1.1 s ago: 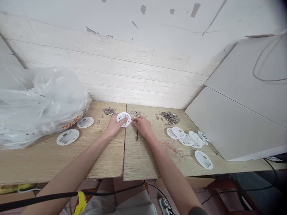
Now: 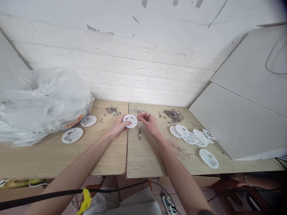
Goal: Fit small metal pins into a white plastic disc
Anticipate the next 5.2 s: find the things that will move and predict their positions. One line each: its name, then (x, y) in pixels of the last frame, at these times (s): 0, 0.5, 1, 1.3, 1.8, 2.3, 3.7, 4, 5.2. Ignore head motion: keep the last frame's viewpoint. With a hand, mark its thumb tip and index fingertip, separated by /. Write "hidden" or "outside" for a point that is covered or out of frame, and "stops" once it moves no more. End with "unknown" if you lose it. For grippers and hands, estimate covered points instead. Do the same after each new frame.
white plastic disc: (130, 121) (135, 123) (136, 124) (135, 123) (136, 122) (136, 123) (130, 118) (130, 119) (131, 121)
thin metal tool: hidden hidden hidden hidden hidden hidden (140, 117) (136, 120) (136, 122)
left hand: (133, 123)/(133, 117) (138, 128)/(139, 119) (138, 127)/(139, 118) (138, 126)/(135, 117) (138, 126)/(136, 117) (138, 124)/(138, 117) (129, 113)/(132, 118) (129, 114)/(132, 120) (132, 117)/(133, 124)
right hand: (138, 117)/(138, 117) (138, 118)/(138, 118) (138, 119)/(138, 119) (138, 119)/(138, 120) (138, 119)/(138, 121) (139, 120)/(140, 123) (141, 118)/(136, 118) (138, 121)/(134, 120) (138, 123)/(138, 129)

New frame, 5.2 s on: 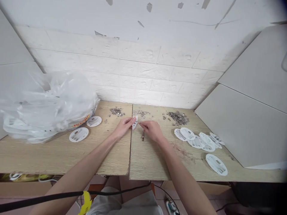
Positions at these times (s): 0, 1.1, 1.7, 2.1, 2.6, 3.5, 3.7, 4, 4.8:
right hand: (142, 124)/(142, 130) (140, 124)/(137, 126) (140, 124)/(139, 127) (141, 124)/(141, 129) (141, 123)/(137, 123) (142, 124)/(138, 125) (142, 123)/(138, 126) stops

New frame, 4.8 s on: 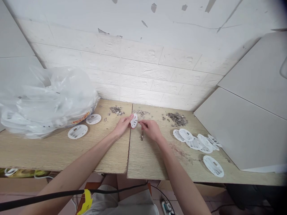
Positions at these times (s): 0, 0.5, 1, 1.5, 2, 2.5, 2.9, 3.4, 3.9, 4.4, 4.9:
white plastic disc: (134, 121) (135, 122) (135, 121) (135, 121) (135, 121) (136, 122) (136, 122) (136, 123) (138, 121) (136, 121) (135, 127)
left hand: (135, 115)/(136, 123) (137, 117)/(135, 126) (134, 115)/(136, 123) (135, 115)/(136, 124) (135, 115)/(136, 124) (137, 118)/(137, 125) (137, 118)/(137, 125) (138, 118)/(138, 125) (138, 122)/(139, 116) (135, 121)/(134, 120) (134, 122)/(135, 122)
right hand: (141, 123)/(139, 127) (141, 124)/(140, 129) (142, 122)/(141, 127) (142, 123)/(140, 127) (141, 123)/(140, 127) (141, 123)/(141, 128) (141, 123)/(140, 128) (141, 123)/(138, 127) (139, 121)/(139, 121) stops

